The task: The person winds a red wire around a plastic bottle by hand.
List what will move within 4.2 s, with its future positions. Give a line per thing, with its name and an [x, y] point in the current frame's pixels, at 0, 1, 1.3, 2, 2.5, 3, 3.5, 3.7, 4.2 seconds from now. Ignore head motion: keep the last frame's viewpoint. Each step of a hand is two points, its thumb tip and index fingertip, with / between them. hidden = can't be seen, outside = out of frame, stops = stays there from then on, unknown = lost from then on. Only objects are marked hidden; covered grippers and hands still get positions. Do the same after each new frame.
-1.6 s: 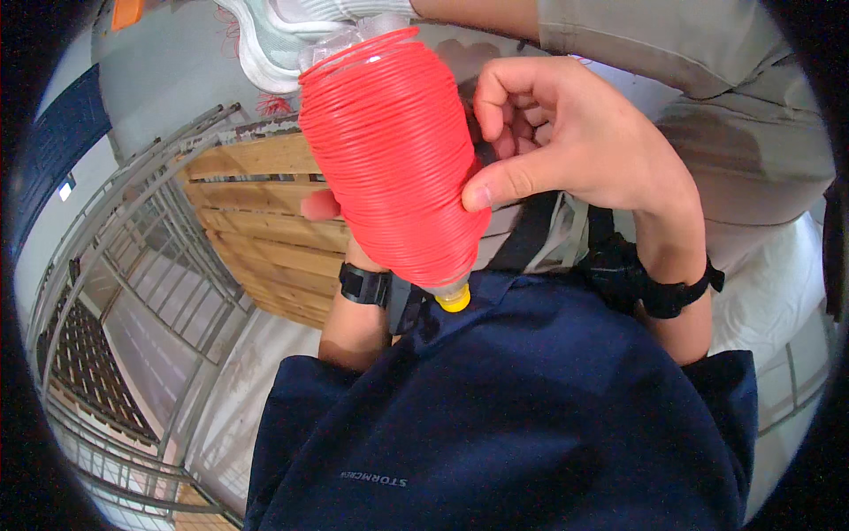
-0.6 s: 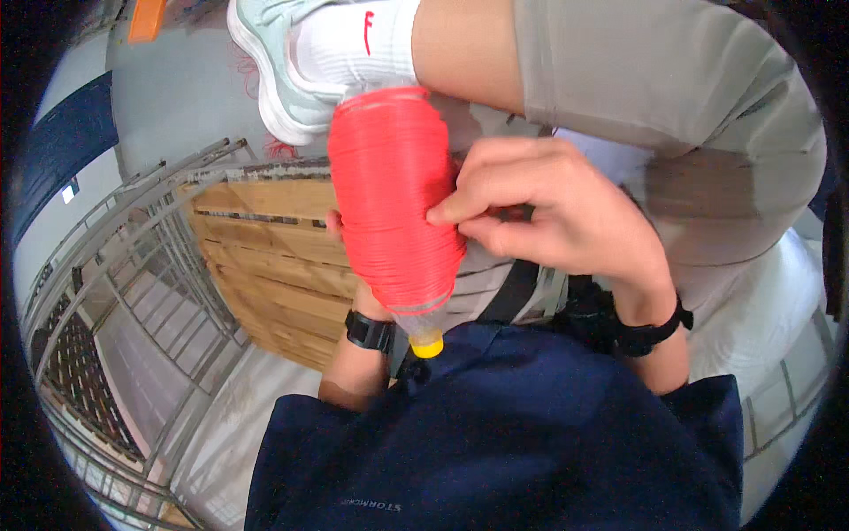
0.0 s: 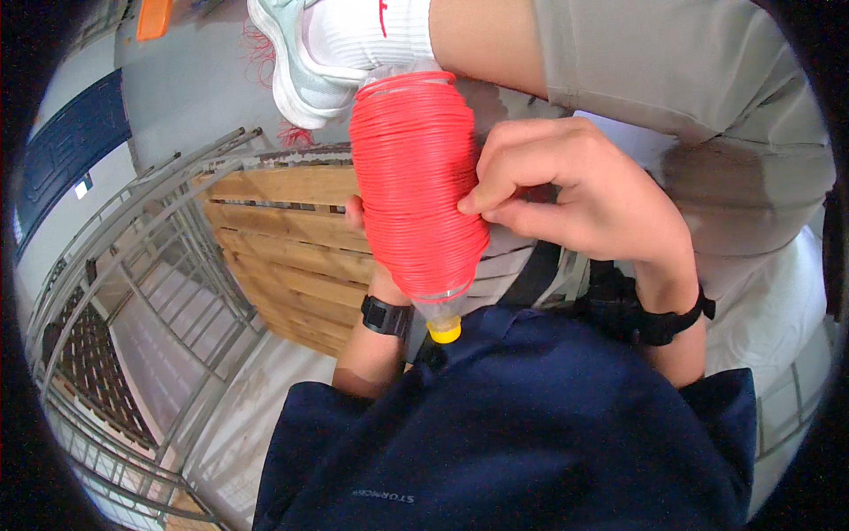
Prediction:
plastic bottle wound with red wire: [419, 192] [401, 190] [401, 192] [403, 200] [413, 190] [404, 195] [400, 205] [404, 203] [404, 190]
left hand: [321, 202]/[419, 139] [316, 201]/[398, 140] [306, 206]/[394, 137] [309, 212]/[402, 142] [316, 216]/[409, 146] unknown
right hand: [502, 216]/[490, 203] [494, 201]/[462, 191] [490, 197]/[474, 188] [486, 217]/[464, 205] [490, 200]/[471, 192] [485, 190]/[466, 185] [485, 214]/[473, 205] [482, 236]/[478, 220] [476, 204]/[481, 190]

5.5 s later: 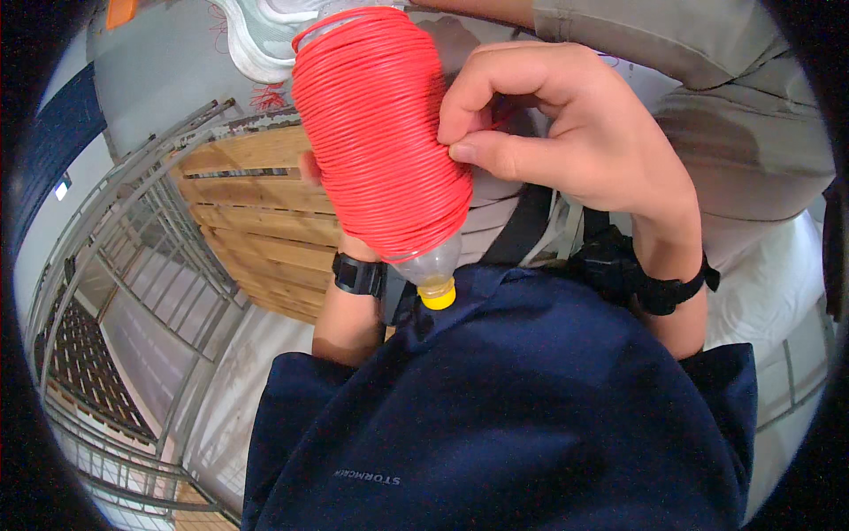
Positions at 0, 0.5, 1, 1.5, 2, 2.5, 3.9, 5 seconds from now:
left hand: [287, 170]/[369, 89] [288, 161]/[375, 79] [287, 168]/[369, 78] [270, 185]/[368, 76] [277, 177]/[377, 81] [280, 174]/[375, 81] [285, 177]/[385, 83] [294, 174]/[386, 101]
right hand: [467, 157]/[467, 141] [455, 146]/[481, 125] [466, 183]/[480, 155] [475, 189]/[495, 157] [475, 168]/[484, 151] [473, 176]/[491, 141] [474, 130]/[479, 121] [473, 133]/[462, 116]

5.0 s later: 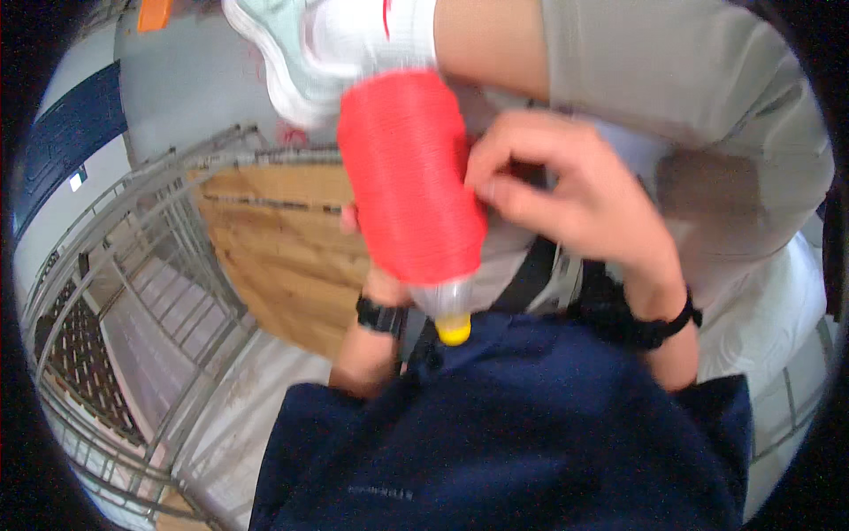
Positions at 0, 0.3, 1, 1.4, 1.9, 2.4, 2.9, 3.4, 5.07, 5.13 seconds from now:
left hand: [324, 210]/[413, 150] [313, 216]/[407, 139] [321, 212]/[402, 141] [330, 199]/[411, 137] [326, 201]/[401, 139] [320, 203]/[397, 135] [317, 223]/[418, 139] [313, 215]/[405, 131] [378, 173]/[445, 160] [375, 172]/[446, 158]
right hand: [494, 189]/[485, 174] [502, 187]/[489, 174] [512, 187]/[502, 180] [498, 201]/[495, 191] [500, 198]/[488, 196] [505, 195]/[496, 189] [503, 200]/[489, 196] [506, 187]/[483, 179] [493, 226]/[504, 190] [490, 232]/[507, 183]

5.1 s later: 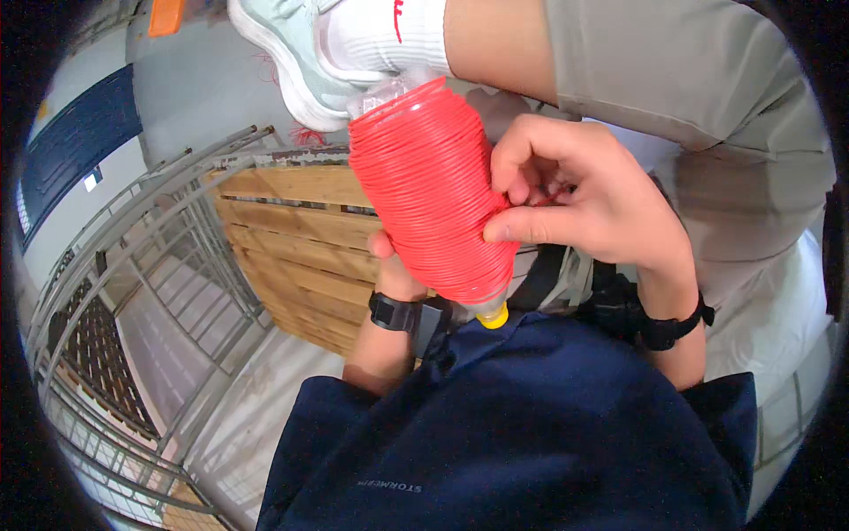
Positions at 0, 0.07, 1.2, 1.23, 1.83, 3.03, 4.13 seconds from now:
plastic bottle wound with red wire: [435, 194] [437, 193] [470, 200] [471, 199] [474, 192] [454, 200] [432, 197]
left hand: [390, 178]/[456, 164] [386, 177]/[457, 162] [414, 242]/[484, 140] [416, 243]/[485, 140] [423, 235]/[489, 138] [403, 232]/[481, 144] [353, 248]/[445, 141]
right hand: [500, 233]/[510, 198] [496, 239]/[513, 190] outside outside outside [520, 6]/[502, 1] [478, 112]/[457, 22]

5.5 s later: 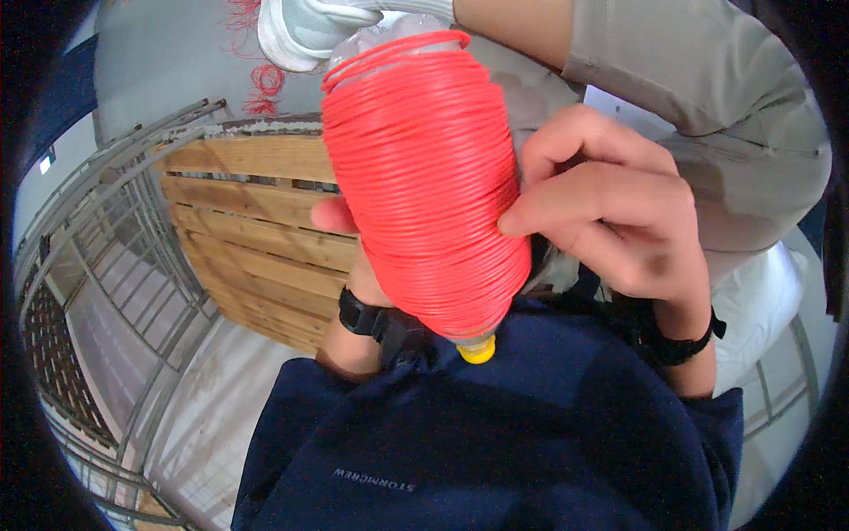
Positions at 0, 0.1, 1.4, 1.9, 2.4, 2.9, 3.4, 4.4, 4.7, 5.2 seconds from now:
plastic bottle wound with red wire: [427, 186] [451, 182] [449, 183] [441, 181] [441, 182] [449, 177] [446, 182] [423, 176] [408, 176] [390, 179]
left hand: [302, 211]/[413, 110] [309, 212]/[434, 127] [478, 253]/[417, 203] [477, 268]/[385, 204] [475, 274]/[364, 194] [486, 265]/[396, 205] [474, 267]/[409, 211] [451, 243]/[373, 194] [408, 214]/[342, 144] [376, 194]/[357, 145]
right hand: [541, 224]/[518, 222] [553, 224]/[530, 219] [508, 210]/[497, 199] [500, 221]/[481, 199] [497, 228]/[478, 206] [515, 209]/[498, 194] [521, 207]/[504, 196] [491, 205]/[465, 192] [470, 197]/[447, 184] [462, 197]/[442, 181]

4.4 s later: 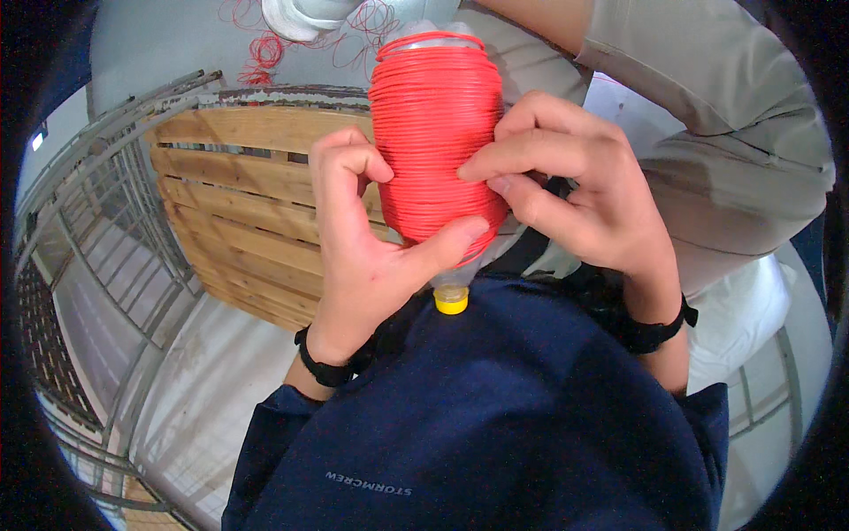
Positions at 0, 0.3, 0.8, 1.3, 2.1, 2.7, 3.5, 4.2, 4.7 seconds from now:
plastic bottle wound with red wire: [439, 154] [424, 152] [401, 155] [454, 163] [419, 156] [404, 156] [421, 157] [398, 132] [408, 135]
left hand: [459, 225]/[385, 169] [423, 192]/[353, 115] [386, 170]/[364, 119] [434, 203]/[391, 117] [394, 167]/[358, 108] [389, 159]/[366, 114] [415, 220]/[376, 115] [375, 135]/[363, 105] [378, 128]/[373, 89]
right hand: [507, 189]/[484, 173] [486, 179]/[465, 164] [477, 178]/[459, 161] [513, 210]/[496, 195] [490, 204]/[479, 186] [477, 187]/[480, 173] [505, 218]/[511, 197] [467, 164]/[458, 148] [466, 172]/[455, 154]

